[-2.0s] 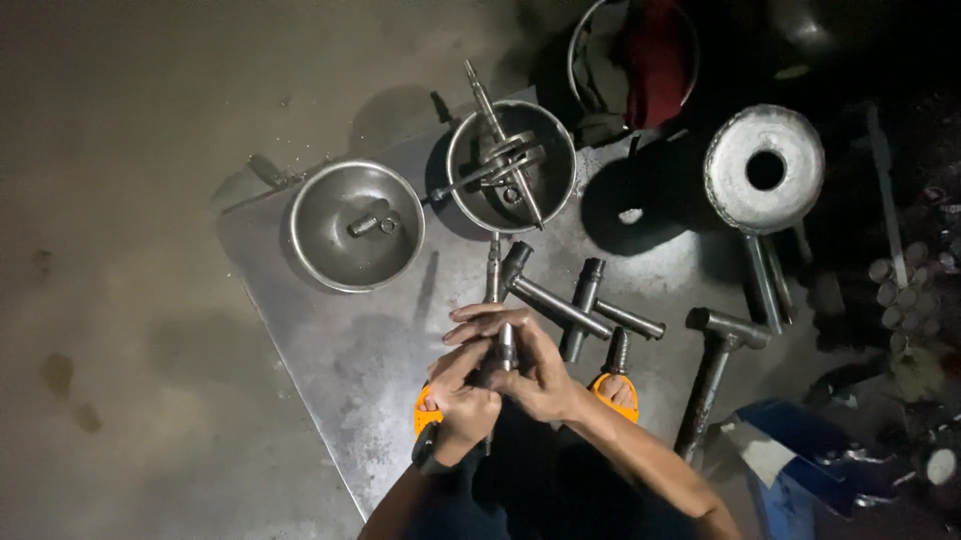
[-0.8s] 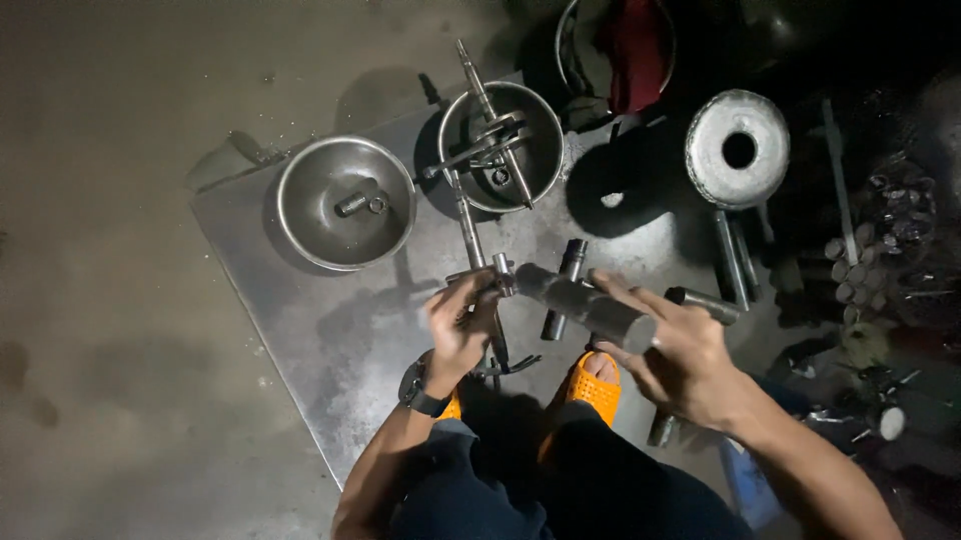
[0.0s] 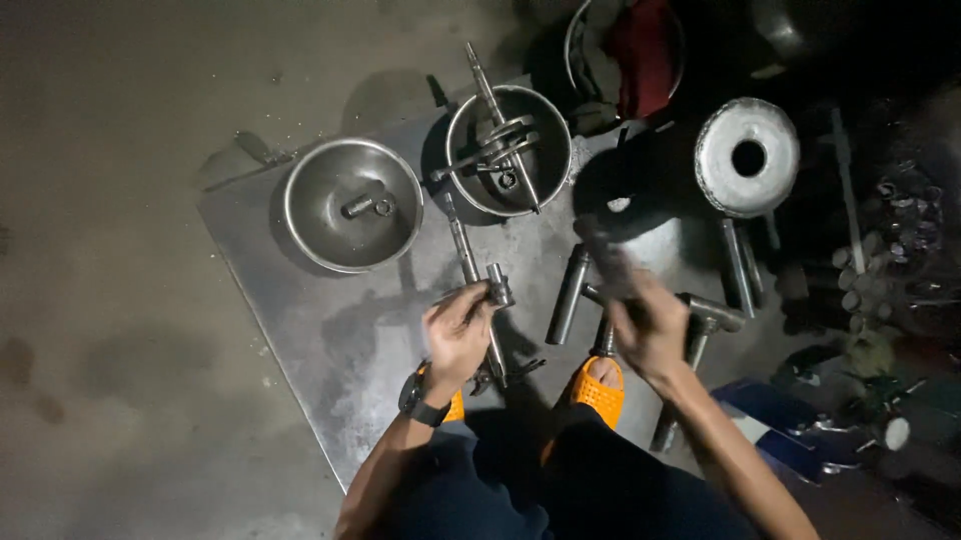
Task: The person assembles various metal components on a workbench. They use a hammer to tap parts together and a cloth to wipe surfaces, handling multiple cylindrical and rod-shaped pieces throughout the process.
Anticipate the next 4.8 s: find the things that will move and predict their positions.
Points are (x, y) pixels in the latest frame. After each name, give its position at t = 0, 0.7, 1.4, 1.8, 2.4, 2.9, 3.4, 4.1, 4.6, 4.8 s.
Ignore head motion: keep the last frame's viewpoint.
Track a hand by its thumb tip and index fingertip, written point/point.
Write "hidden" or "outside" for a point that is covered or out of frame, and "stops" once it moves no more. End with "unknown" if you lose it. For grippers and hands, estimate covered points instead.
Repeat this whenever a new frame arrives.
crankshaft with connecting rod: (478, 294) (514, 300) (492, 317) (492, 313) (499, 301) (514, 298) (533, 289) (526, 279) (483, 292) (515, 283)
short steel piston pin: (495, 276) (545, 304) (528, 310) (531, 301) (544, 315) (574, 307) (589, 302) (535, 302) (509, 304) (523, 301)
small steel hammer: (619, 285) (557, 286) stops
left hand: (494, 290)/(495, 284) (535, 313)/(538, 302) (518, 322)/(516, 315) (523, 305)/(520, 296) (505, 334)/(524, 315) (392, 354)/(390, 344) (377, 274)/(365, 263) (512, 310)/(526, 293) (493, 306)/(496, 295) (512, 311)/(510, 299)
right hand: (605, 299)/(616, 271) (528, 347)/(556, 284) (508, 352)/(530, 295) (492, 341)/(505, 264) (512, 337)/(539, 294) (542, 315)/(572, 292) (548, 310)/(579, 285) (500, 317)/(524, 277) (499, 311)/(506, 292) (527, 303)/(529, 281)

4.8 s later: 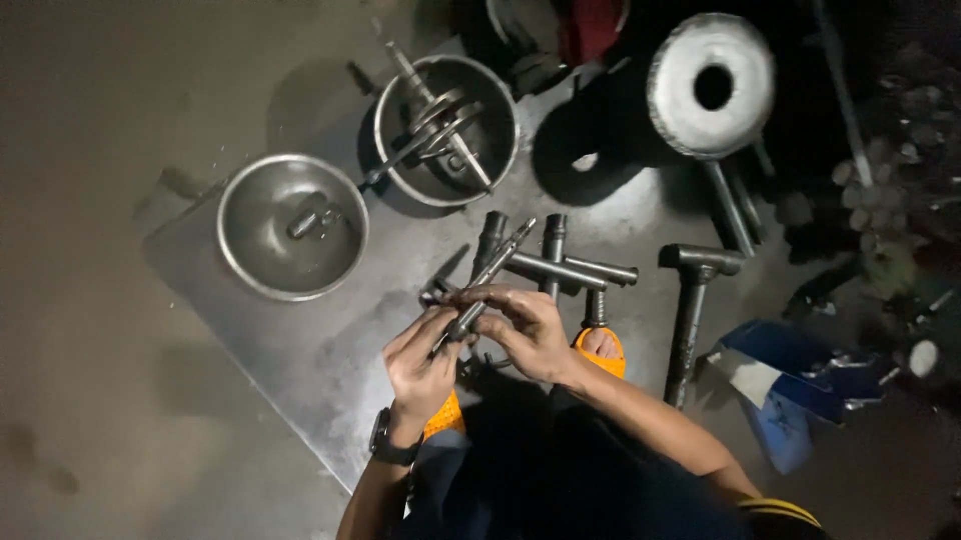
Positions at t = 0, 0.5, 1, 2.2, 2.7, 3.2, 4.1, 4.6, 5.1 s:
crankshaft with connecting rod: (458, 297) (512, 291) (784, 185) hidden (818, 45) (823, 54) (826, 41) stops
short steel piston pin: (470, 315) (510, 307) (805, 139) hidden (908, 14) (885, 46) (867, 58) (869, 52) (874, 48)
metal pliers: (479, 364) (479, 364) (479, 364) (479, 364) (603, 308) (907, 119) (893, 93) (895, 82) (903, 75)
left hand: (462, 327)/(460, 313) (492, 322)/(496, 304) (782, 161)/(785, 147) unknown
right hand: (472, 319)/(470, 294) (515, 319)/(508, 290) (712, 288)/(706, 282) (550, 357)/(543, 347) (616, 327)/(616, 301) (889, 143)/(900, 180) (876, 115)/(884, 139) (896, 122)/(895, 132) (886, 102)/(887, 123)

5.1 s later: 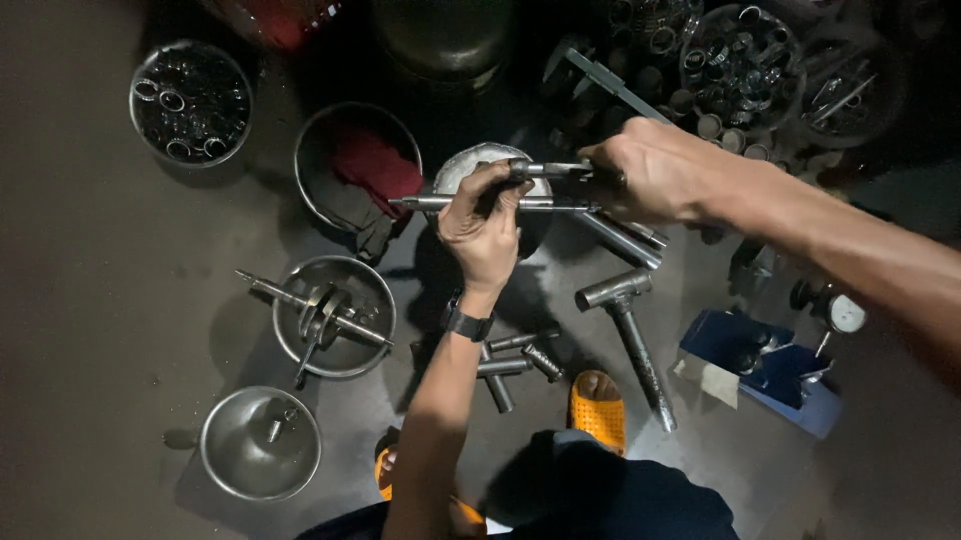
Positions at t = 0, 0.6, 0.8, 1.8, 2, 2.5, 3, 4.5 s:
metal pliers: (586, 171) (588, 174) (589, 170) (593, 176) (621, 175) (565, 303) (568, 311) (794, 357)
left hand: (527, 178)/(511, 173) (528, 181)/(513, 175) (530, 181)/(515, 176) (528, 183)/(506, 170) (526, 187)/(506, 159) (535, 182)/(527, 165) (512, 192)/(513, 165) (527, 194)/(519, 166)
right hand: (592, 190)/(611, 197) (602, 184)/(620, 187) (598, 194)/(619, 195) (606, 191)/(612, 183) (647, 210)/(636, 171) (582, 311)/(583, 295) (537, 187)/(533, 164) (778, 369)/(750, 353)

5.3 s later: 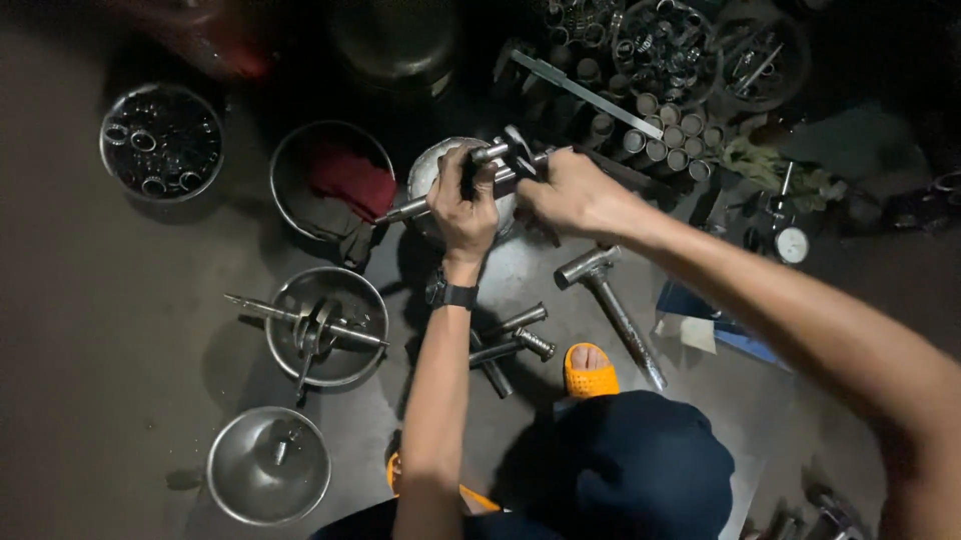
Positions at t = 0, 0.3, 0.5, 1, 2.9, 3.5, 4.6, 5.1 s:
crankshaft with connecting rod: (468, 186) (472, 184) (474, 187) (473, 183) (448, 195) (465, 188) (474, 191) (475, 193)
short steel piston pin: (502, 148) (496, 144) (501, 145) hidden hidden (582, 223) (486, 145) (487, 146)
metal pliers: (524, 160) (513, 162) (519, 155) hidden hidden (529, 285) stops
left hand: (488, 163)/(479, 147) (490, 167)/(479, 148) (492, 166)/(483, 147) (461, 166)/(453, 149) (558, 267)/(559, 251) (473, 174)/(441, 145) (465, 169)/(457, 151) (466, 168)/(459, 151)
right hand: (518, 192)/(539, 217) (511, 186)/(521, 206) (521, 191)/(533, 215) (708, 26)/(705, 54) unknown

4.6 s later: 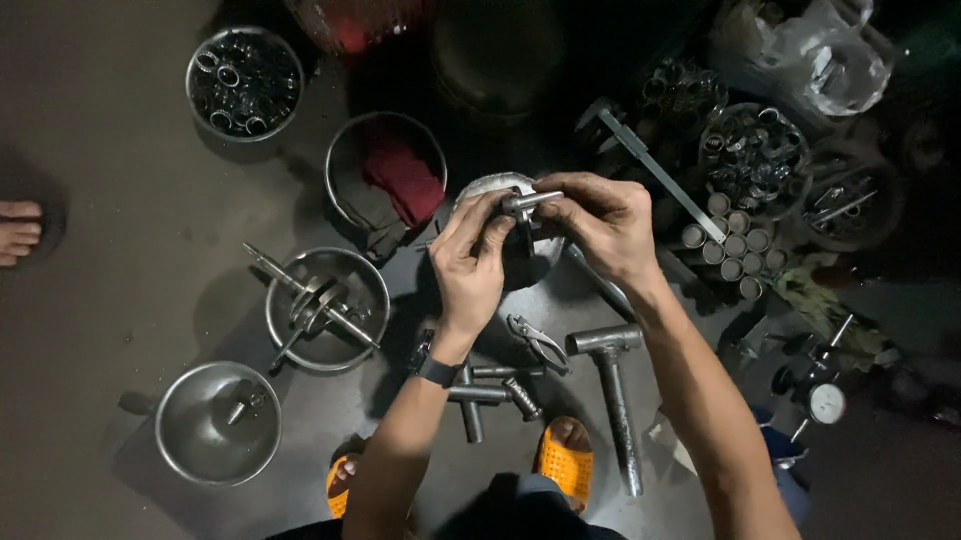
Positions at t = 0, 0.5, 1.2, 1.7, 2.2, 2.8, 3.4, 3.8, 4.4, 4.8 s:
short steel piston pin: (541, 198) (542, 199) (542, 201) (547, 204) (549, 206) (551, 197) (560, 193) stops
left hand: (511, 214)/(510, 194) (512, 214)/(511, 195) (517, 215)/(517, 195) (525, 214)/(527, 197) (532, 216)/(531, 199) (539, 212)/(535, 194) (546, 216)/(537, 194) (544, 217)/(533, 201) (549, 219)/(536, 211) (548, 220)/(536, 211)
right hand: (540, 203)/(535, 183) (537, 204)/(533, 184) (532, 204)/(529, 188) (536, 199)/(534, 191) (540, 198)/(537, 193) (551, 188)/(546, 188) (555, 186)/(548, 166) (550, 202)/(546, 190) (552, 191)/(551, 190) (560, 185)/(552, 190)

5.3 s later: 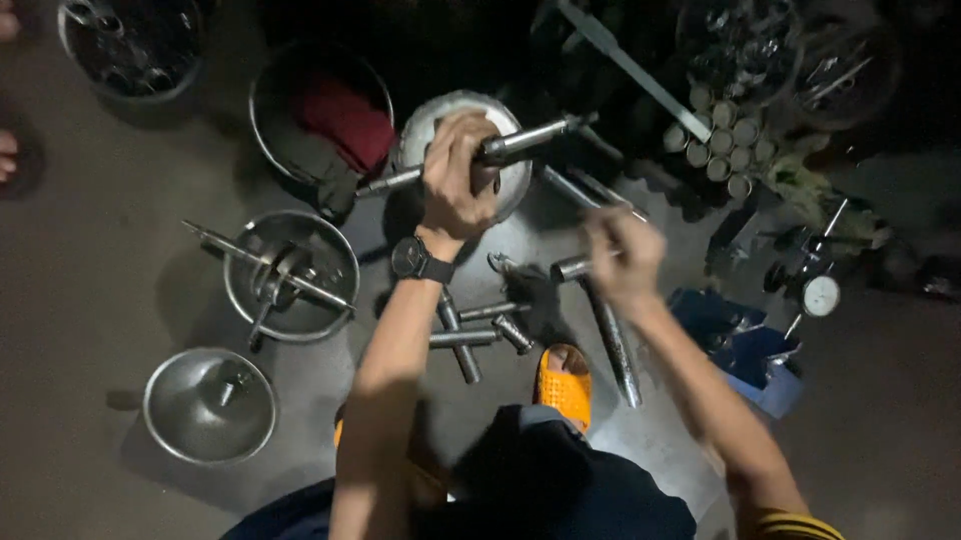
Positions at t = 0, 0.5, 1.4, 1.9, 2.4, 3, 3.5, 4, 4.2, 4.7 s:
crankshaft with connecting rod: (468, 156) (476, 161) (468, 165) (460, 167) (455, 163) (459, 167) (450, 163) (456, 165) (465, 165) (466, 168)
short steel piston pin: (522, 139) (509, 140) (511, 138) (510, 137) (496, 123) (506, 137) (511, 134) (573, 119) (596, 138) (568, 199)
metal pliers: (515, 276) (516, 263) (571, 151) (574, 138) (573, 122) (565, 132) (565, 128) (619, 123) (644, 142) (607, 218)
left hand: (504, 173)/(499, 144) (491, 150)/(497, 135) (513, 152)/(504, 127) (507, 151)/(496, 128) (500, 143)/(489, 122) (511, 148)/(499, 125) (506, 144)/(495, 124) (496, 140)/(492, 121) (499, 145)/(478, 95) (539, 246)/(554, 218)
right hand: (585, 226)/(583, 224) (534, 275)/(536, 258) (589, 170)/(563, 135) (596, 170)/(602, 170) (616, 140)/(626, 144) (581, 149)/(579, 144) (588, 151)/(616, 165) (646, 174)/(651, 161) (663, 181)/(673, 184) (639, 247)/(600, 207)

